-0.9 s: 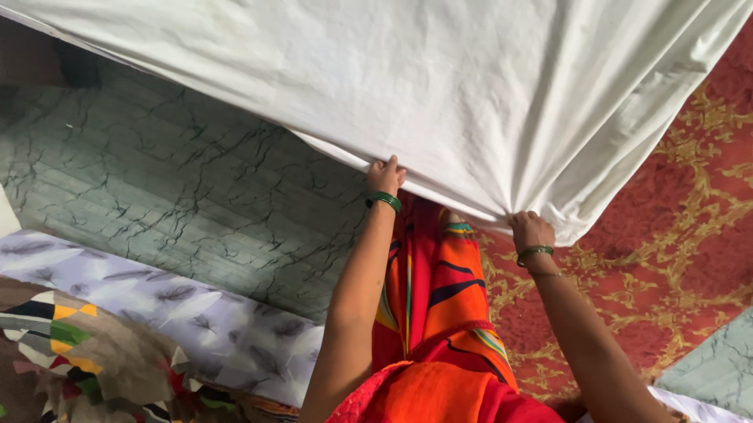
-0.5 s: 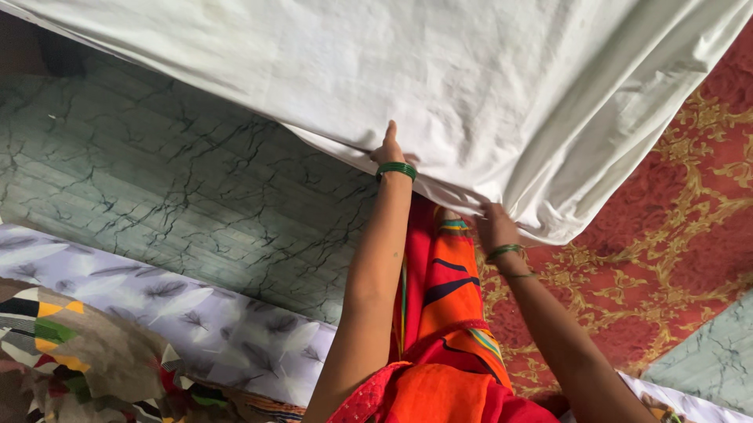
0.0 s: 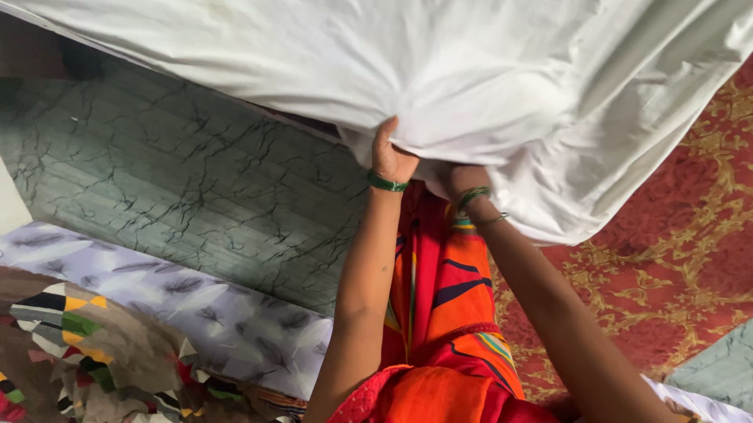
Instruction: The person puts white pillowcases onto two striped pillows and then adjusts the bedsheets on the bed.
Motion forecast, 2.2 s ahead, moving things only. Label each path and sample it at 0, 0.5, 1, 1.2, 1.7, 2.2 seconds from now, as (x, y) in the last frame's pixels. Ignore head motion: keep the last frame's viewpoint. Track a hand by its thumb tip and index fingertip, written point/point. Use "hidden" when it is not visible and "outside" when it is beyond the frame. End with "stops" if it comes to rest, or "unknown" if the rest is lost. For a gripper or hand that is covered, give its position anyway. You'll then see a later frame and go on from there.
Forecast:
left hand: (393, 122)/(408, 103) (402, 152)/(403, 149) (399, 149)/(395, 148) (400, 156)/(384, 157) (457, 129)/(406, 85) (463, 139)/(405, 85)
right hand: (436, 177)/(444, 165) (521, 202)/(534, 198) (463, 166)/(472, 149) (470, 169)/(477, 158) (472, 167)/(477, 161) (478, 175)/(481, 171)

